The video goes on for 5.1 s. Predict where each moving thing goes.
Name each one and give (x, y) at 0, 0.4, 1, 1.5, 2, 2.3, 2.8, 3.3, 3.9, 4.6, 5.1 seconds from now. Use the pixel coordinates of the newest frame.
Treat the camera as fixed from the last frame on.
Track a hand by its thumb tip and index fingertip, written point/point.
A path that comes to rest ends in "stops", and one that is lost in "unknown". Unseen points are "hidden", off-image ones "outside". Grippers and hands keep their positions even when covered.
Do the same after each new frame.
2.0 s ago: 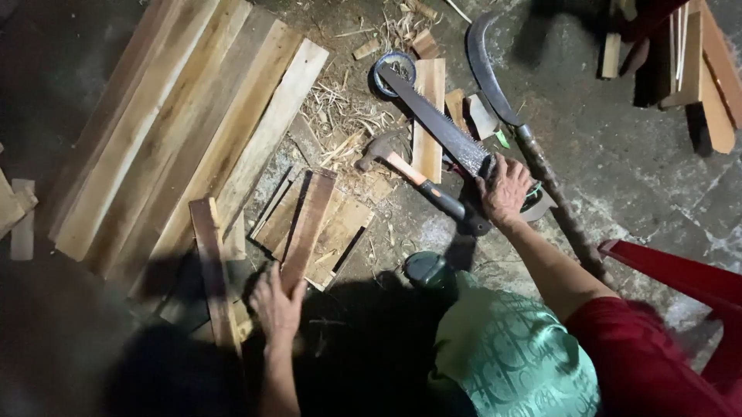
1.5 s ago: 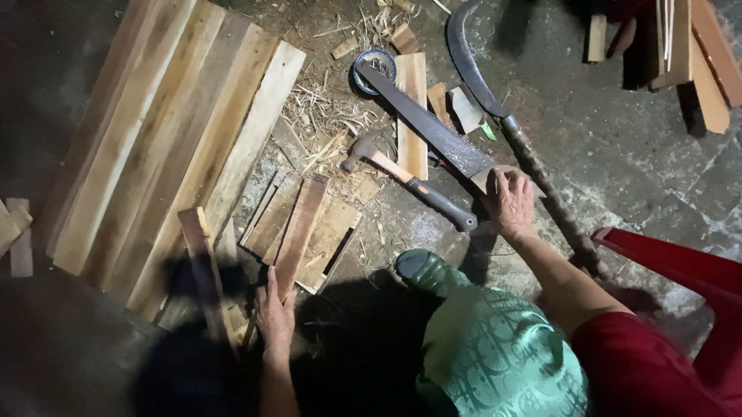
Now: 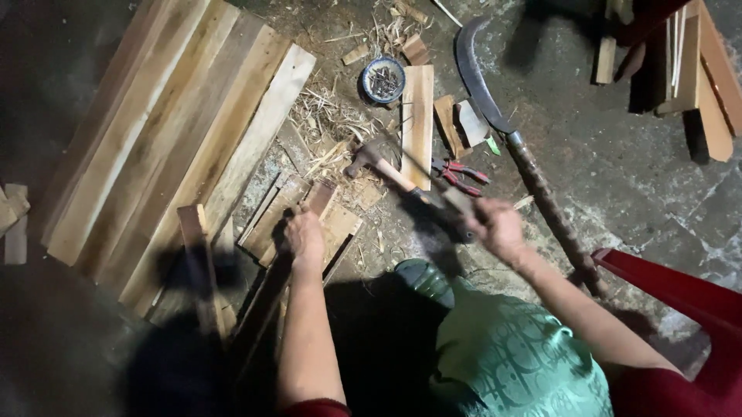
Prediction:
hand saw with wooden handle: (400, 171) (368, 204) (371, 208) (369, 211) (367, 209) (337, 194) (323, 185) (315, 182) (336, 194) (342, 198) (322, 187)
left hand: (319, 231)/(313, 220) (310, 227)/(314, 227) (308, 222)/(310, 225) (310, 221)/(315, 226) (305, 219)/(311, 225) (307, 212)/(312, 215) (308, 216)/(313, 223) (311, 218)/(313, 225) (308, 219)/(314, 226) (314, 221)/(310, 220) (318, 234)/(314, 226)
right hand: (462, 221)/(473, 216) (435, 249)/(432, 233) (441, 259)/(438, 239) (447, 264)/(440, 243) (445, 259)/(439, 237) (413, 244)/(409, 225) (400, 240)/(394, 215) (397, 236)/(388, 213) (414, 244)/(407, 226) (419, 254)/(414, 229) (406, 237)/(395, 216)

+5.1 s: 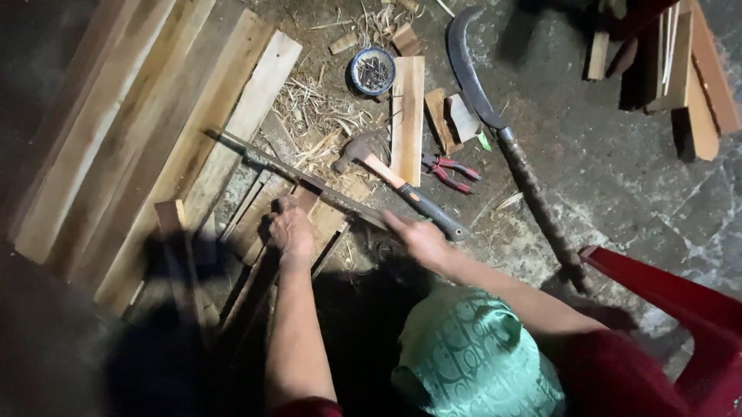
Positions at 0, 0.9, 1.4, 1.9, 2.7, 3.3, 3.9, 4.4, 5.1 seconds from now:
hand saw with wooden handle: (311, 183) (353, 205) (352, 204) (360, 208) (308, 184) (351, 205) (356, 211) (361, 213) (320, 186)
left hand: (306, 232)/(302, 224) (303, 220)/(298, 199) (296, 219)/(295, 202) (308, 217)/(305, 204) (308, 224)/(296, 205) (311, 229)/(296, 202) (312, 229)/(298, 205) (303, 220)/(297, 202) (307, 227)/(301, 205)
right hand: (396, 236)/(385, 214) (430, 259)/(425, 234) (434, 256)/(427, 236) (436, 263)/(427, 240) (389, 234)/(382, 214) (431, 260)/(423, 235) (431, 269)/(423, 238) (439, 271)/(430, 247) (394, 238)/(388, 219)

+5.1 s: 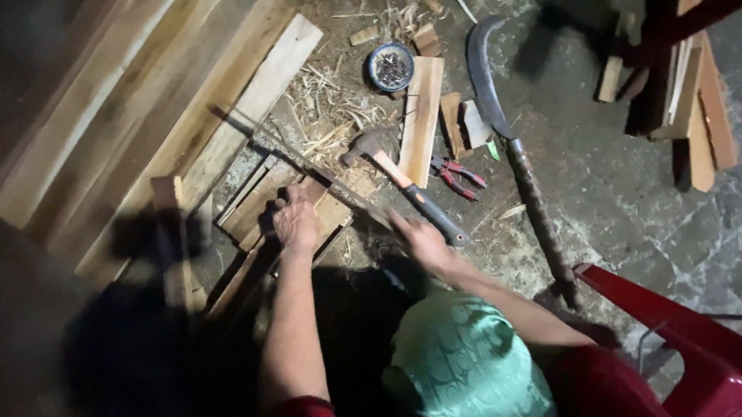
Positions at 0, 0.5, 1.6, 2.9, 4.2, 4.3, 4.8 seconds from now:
hand saw with wooden handle: (327, 177) (386, 221) (333, 180) (292, 156) (300, 162) (308, 164) (293, 158)
left hand: (308, 218)/(304, 195) (313, 223)/(299, 191) (307, 221)/(301, 193) (303, 207)/(295, 186) stops
right hand: (397, 237)/(393, 217) (454, 274)/(452, 259) (399, 240)/(398, 216) (373, 221)/(363, 200) (382, 213)/(371, 198) (383, 217)/(375, 197) (378, 207)/(364, 188)

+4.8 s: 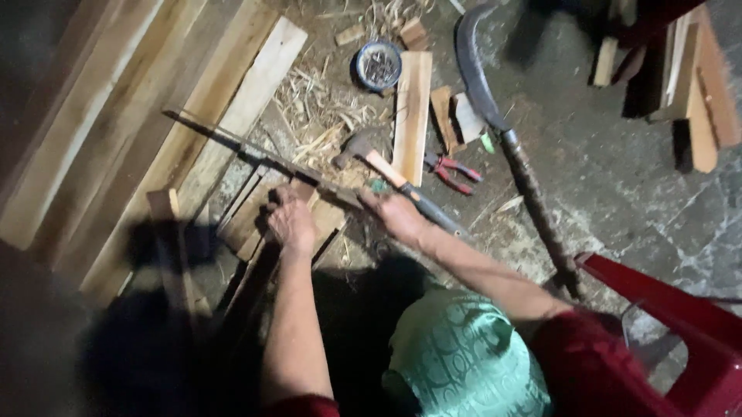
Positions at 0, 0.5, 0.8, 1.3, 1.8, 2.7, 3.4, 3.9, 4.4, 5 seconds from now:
hand saw with wooden handle: (288, 166) (297, 165) (375, 206) (375, 209) (381, 213) (334, 187) (359, 200) (366, 203) (374, 208) (322, 178)
left hand: (300, 211)/(296, 196) (315, 211)/(301, 196) (317, 214)/(303, 198) (314, 211)/(303, 193) (313, 210)/(303, 195) (309, 211)/(302, 193) (311, 214)/(303, 193) (305, 216)/(301, 199) (306, 211)/(304, 195) (305, 210)/(303, 196)
right hand: (375, 211)/(360, 192) (377, 219)/(375, 206) (449, 266)/(440, 238) (453, 275)/(446, 246) (450, 276)/(445, 250) (408, 246)/(405, 224) (432, 253)/(427, 233) (441, 261)/(433, 241) (445, 261)/(436, 234) (395, 223)/(387, 205)

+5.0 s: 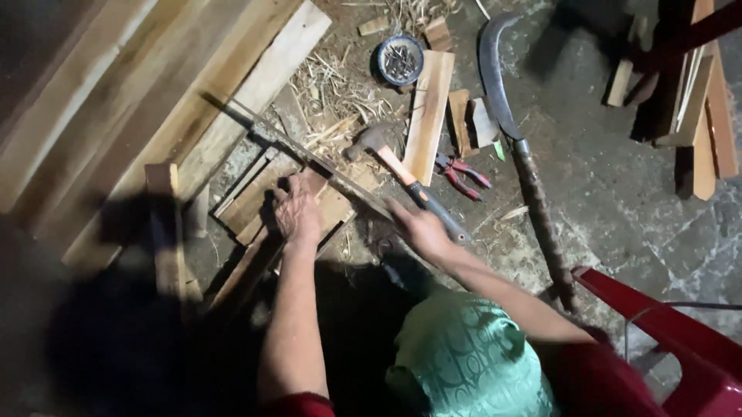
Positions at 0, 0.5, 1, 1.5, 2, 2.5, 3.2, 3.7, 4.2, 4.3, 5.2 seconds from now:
hand saw with wooden handle: (327, 169) (310, 156) (328, 175) (340, 177) (336, 175) (396, 221) (389, 222) (334, 173) (311, 157) (313, 158) (386, 211)
right hand: (397, 222)/(391, 203) (387, 217)/(382, 202) (396, 232)/(394, 211) (406, 234)/(401, 210) (402, 241)/(397, 213) (461, 290)/(456, 263) (464, 299)/(461, 269) (395, 229)/(392, 209) (377, 221)/(373, 199) (382, 223)/(380, 203) (458, 281)/(454, 260)

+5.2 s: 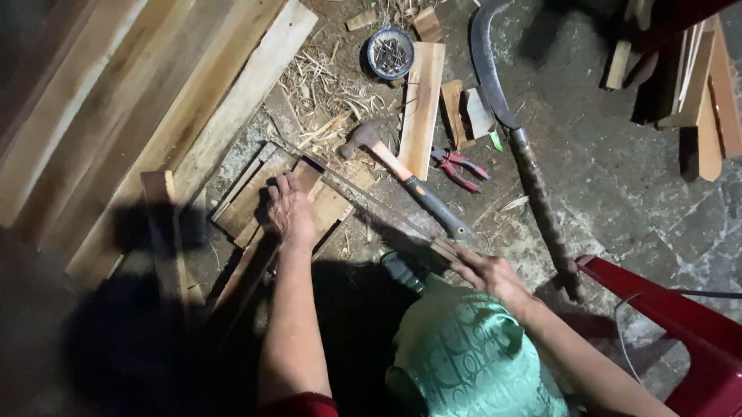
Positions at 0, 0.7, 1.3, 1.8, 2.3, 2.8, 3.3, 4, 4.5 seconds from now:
hand saw with wooden handle: (380, 206) (363, 195) (318, 164) (316, 163) (314, 162) (302, 154) (315, 163) (318, 162) (334, 175)
left hand: (299, 196)/(290, 176) (295, 203)/(289, 176) (298, 203)/(293, 177) (296, 199)/(292, 178) (296, 195)/(291, 176) (299, 198)/(291, 172) (301, 198)/(294, 178) (309, 211)/(304, 186) (319, 211)/(300, 190)
right hand: (456, 273)/(451, 252) (430, 248)/(423, 220) (384, 216)/(380, 203) (380, 214)/(376, 197) (380, 213)/(375, 195) (374, 208)/(382, 209) (380, 214)/(379, 201) (380, 235)/(382, 216) (387, 229)/(386, 213)

